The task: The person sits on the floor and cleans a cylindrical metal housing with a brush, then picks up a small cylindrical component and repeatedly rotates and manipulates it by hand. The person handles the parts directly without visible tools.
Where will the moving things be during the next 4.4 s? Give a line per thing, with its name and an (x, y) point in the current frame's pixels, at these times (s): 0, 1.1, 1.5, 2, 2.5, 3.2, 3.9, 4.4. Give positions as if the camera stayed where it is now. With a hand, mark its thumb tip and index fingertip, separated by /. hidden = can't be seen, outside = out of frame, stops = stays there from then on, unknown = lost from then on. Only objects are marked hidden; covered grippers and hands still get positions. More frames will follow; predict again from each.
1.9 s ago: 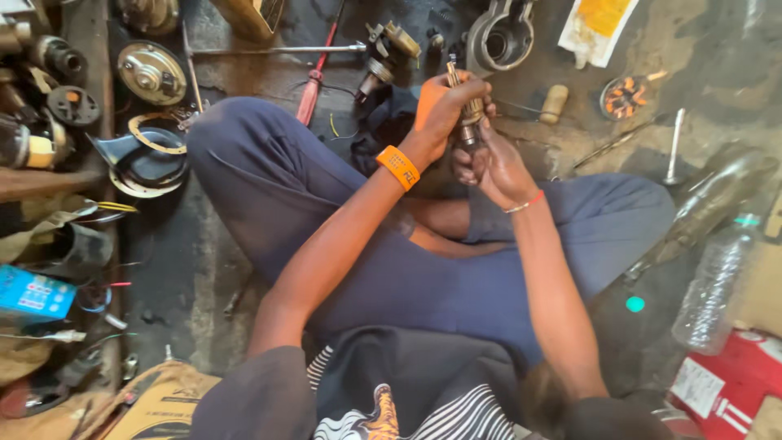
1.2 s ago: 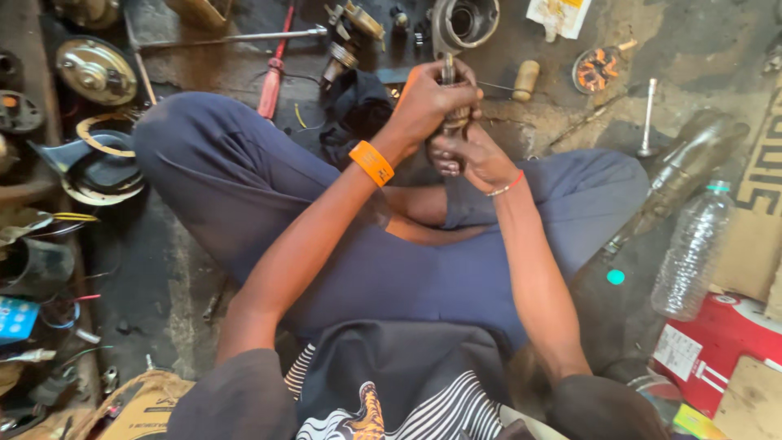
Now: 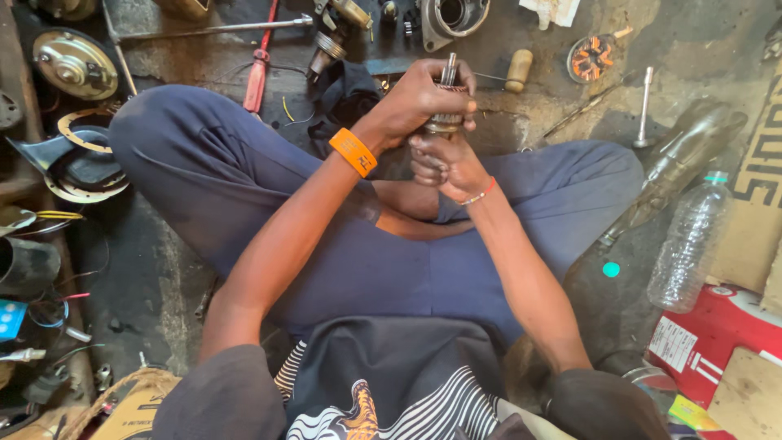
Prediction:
metal motor armature with copper commutator: (446, 108) (458, 88) (457, 89) (459, 93) (462, 111) (450, 92) (450, 116) (411, 64)
left hand: (467, 104)/(459, 99) (489, 112)/(479, 99) (488, 112)/(476, 99) (491, 111)/(480, 102) (487, 119)/(483, 112) (484, 104)/(477, 98) (470, 104)/(469, 100) (413, 26)/(417, 27)
right hand: (420, 141)/(431, 151) (429, 140)/(435, 144) (432, 143)/(432, 143) (435, 143)/(434, 137) (430, 148)/(432, 143) (427, 136)/(433, 127) (434, 150)/(432, 153) (487, 98)/(475, 86)

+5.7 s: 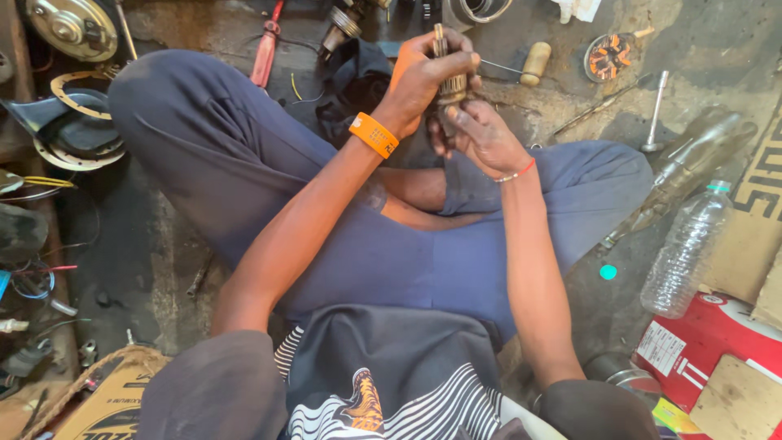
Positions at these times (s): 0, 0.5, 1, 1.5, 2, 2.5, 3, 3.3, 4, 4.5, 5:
metal motor armature with copper commutator: (450, 81) (450, 90) (454, 90) (467, 94) (465, 109) (461, 115) (462, 99) (460, 117) (442, 71) (436, 70) (446, 82)
small piece of dark sandpaper: (450, 123) hidden hidden hidden hidden hidden hidden hidden (474, 109) (451, 110) (449, 126)
left hand: (472, 58)/(465, 55) (482, 79)/(472, 77) (487, 82)/(477, 80) (499, 98)/(492, 94) (497, 109)/(492, 103) (494, 108)/(487, 102) (496, 99)/(487, 92) (487, 111)/(483, 103) (465, 42)/(456, 41) (455, 35)/(443, 36) (472, 55)/(468, 53)
right hand: (451, 111)/(436, 115) (429, 127)/(431, 133) (426, 124)/(433, 134) (433, 128)/(436, 133) (433, 143)/(437, 143) (432, 145)/(434, 142) (435, 143)/(438, 134) (428, 147)/(436, 148) (501, 73)/(464, 88) (471, 93)/(449, 84) (462, 103)/(444, 124)

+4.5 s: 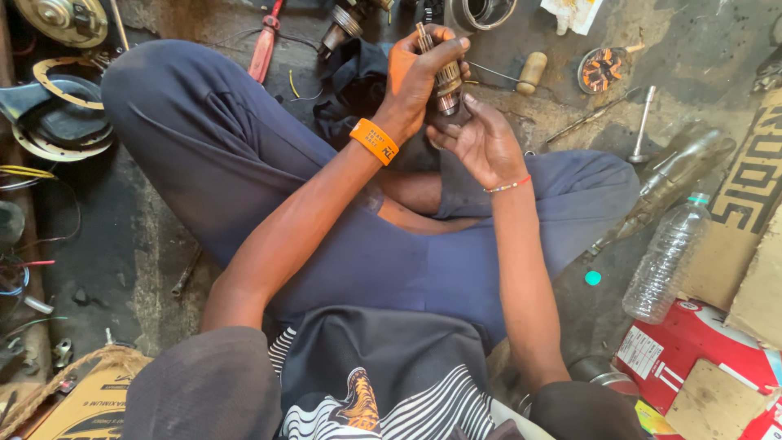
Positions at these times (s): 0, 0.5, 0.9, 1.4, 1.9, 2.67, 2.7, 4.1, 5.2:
metal motor armature with copper commutator: (442, 76) (452, 88) (457, 86) (475, 86) (481, 89) (476, 129) (474, 128) (471, 114) (451, 95)
small piece of dark sandpaper: (455, 116) (453, 132) hidden hidden hidden hidden hidden hidden hidden
left hand: (464, 42)/(451, 43) (480, 63)/(475, 62) (490, 75)/(478, 75) (506, 94)/(497, 89) (510, 102)/(503, 95) (498, 126)/(497, 122) (503, 122)/(501, 118) (499, 119)/(498, 112) (483, 81)/(474, 76)
right hand: (475, 100)/(453, 90) (467, 110)/(447, 129) (435, 124)/(445, 135) (443, 125)/(452, 133) (448, 126)/(453, 127) (453, 158)/(450, 161) (449, 151)/(448, 152) (435, 153)/(445, 152) (433, 124)/(438, 134)

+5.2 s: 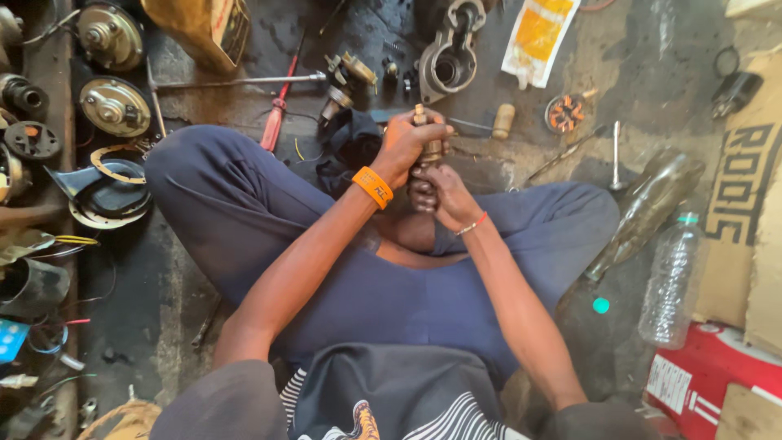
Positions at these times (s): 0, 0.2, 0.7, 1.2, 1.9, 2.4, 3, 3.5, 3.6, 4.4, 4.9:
metal motor armature with copper commutator: (429, 142) (444, 154) (449, 135) (452, 133) (455, 156) (449, 121) (435, 127) (444, 139) (442, 136) (451, 177) (455, 176)
left hand: (454, 128)/(446, 124) (467, 148)/(462, 145) (478, 144)/(470, 142) (485, 146)/(476, 139) (479, 160)/(481, 153) (473, 135)/(467, 130) (456, 109)/(448, 106) (467, 139)/(461, 137) (465, 136)/(458, 136) (470, 170)/(472, 165) (474, 169)/(473, 167)
right hand: (417, 168)/(422, 176) (430, 177)/(434, 188) (423, 167)/(431, 150) (427, 170)/(435, 149) (429, 191)/(434, 175) (436, 165)/(430, 157) (450, 147)/(435, 146) (424, 171)/(427, 177) (422, 170)/(427, 178) (440, 200)/(437, 204) (437, 202)/(432, 201)

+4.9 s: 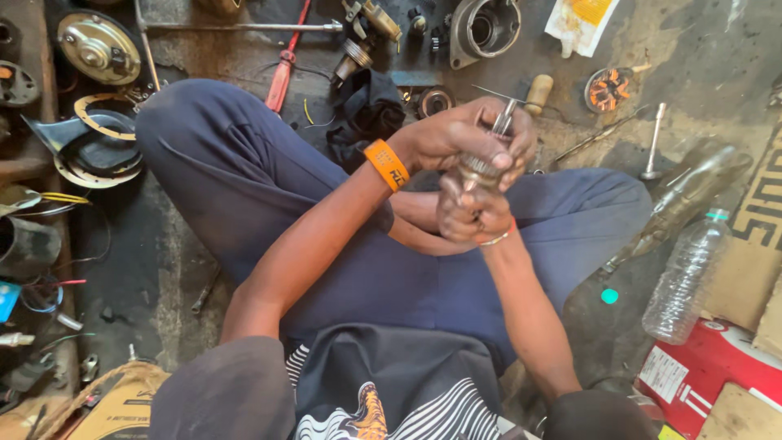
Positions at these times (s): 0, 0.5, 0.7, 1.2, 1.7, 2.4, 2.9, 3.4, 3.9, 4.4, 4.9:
metal motor armature with copper commutator: (484, 161) (480, 157) (492, 107) (498, 108) (492, 104) (480, 157) (481, 154) (478, 155) (479, 145) (493, 112) (481, 99)
left hand: (510, 159)/(508, 155) (506, 157)/(506, 153) (519, 132)/(514, 124) (525, 129)/(519, 121) (520, 130)/(515, 122) (504, 158)/(507, 149) (507, 151)/(505, 147) (502, 163)/(504, 158) (514, 153)/(512, 147) (520, 136)/(515, 131) (514, 111)/(508, 108)
right hand: (459, 187)/(453, 185) (459, 186)/(458, 187) (450, 156)/(452, 161) (452, 148)/(449, 148) (452, 151)/(453, 157) (458, 183)/(454, 179) (463, 182)/(459, 180) (446, 177)/(444, 169) (443, 168)/(453, 171) (451, 150)/(446, 136) (444, 154)/(448, 152)

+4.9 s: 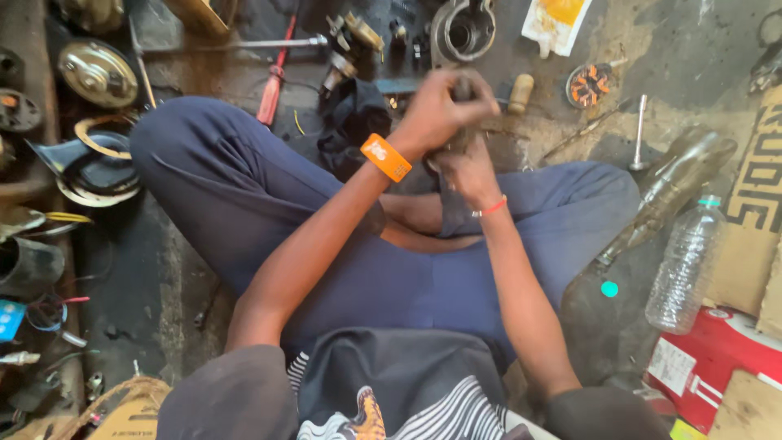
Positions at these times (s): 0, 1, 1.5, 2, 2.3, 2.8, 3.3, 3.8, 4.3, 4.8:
metal motor armature with copper commutator: (462, 100) (464, 128) (464, 128) (464, 128) (464, 128) (464, 128) (464, 128) (464, 128) (485, 123) (453, 99)
small piece of dark sandpaper: hidden (493, 144) (483, 149) (483, 149) (483, 149) (483, 149) (483, 149) (483, 149) (504, 140) (516, 124)
black cloth rag: (354, 122) (345, 120) (413, 156) (410, 177) (391, 181) (351, 169) (409, 196) (357, 141) (374, 161) (374, 161)
left hand: (493, 109)/(487, 107) (402, 116)/(411, 97) (410, 139)/(400, 127) (400, 179)/(383, 121) (386, 162)/(389, 154) (326, 134)/(344, 127) (414, 186)/(424, 168) (354, 114)/(344, 86) (478, 137)/(475, 112) (480, 93)/(466, 82)
right hand: (430, 156)/(434, 154) (478, 156)/(506, 124) (438, 159)/(429, 142) (448, 159)/(419, 140) (384, 206)/(388, 174) (398, 208)/(407, 179) (408, 215)/(405, 187) (374, 189)/(373, 157) (488, 135)/(504, 115) (537, 118)/(538, 114)

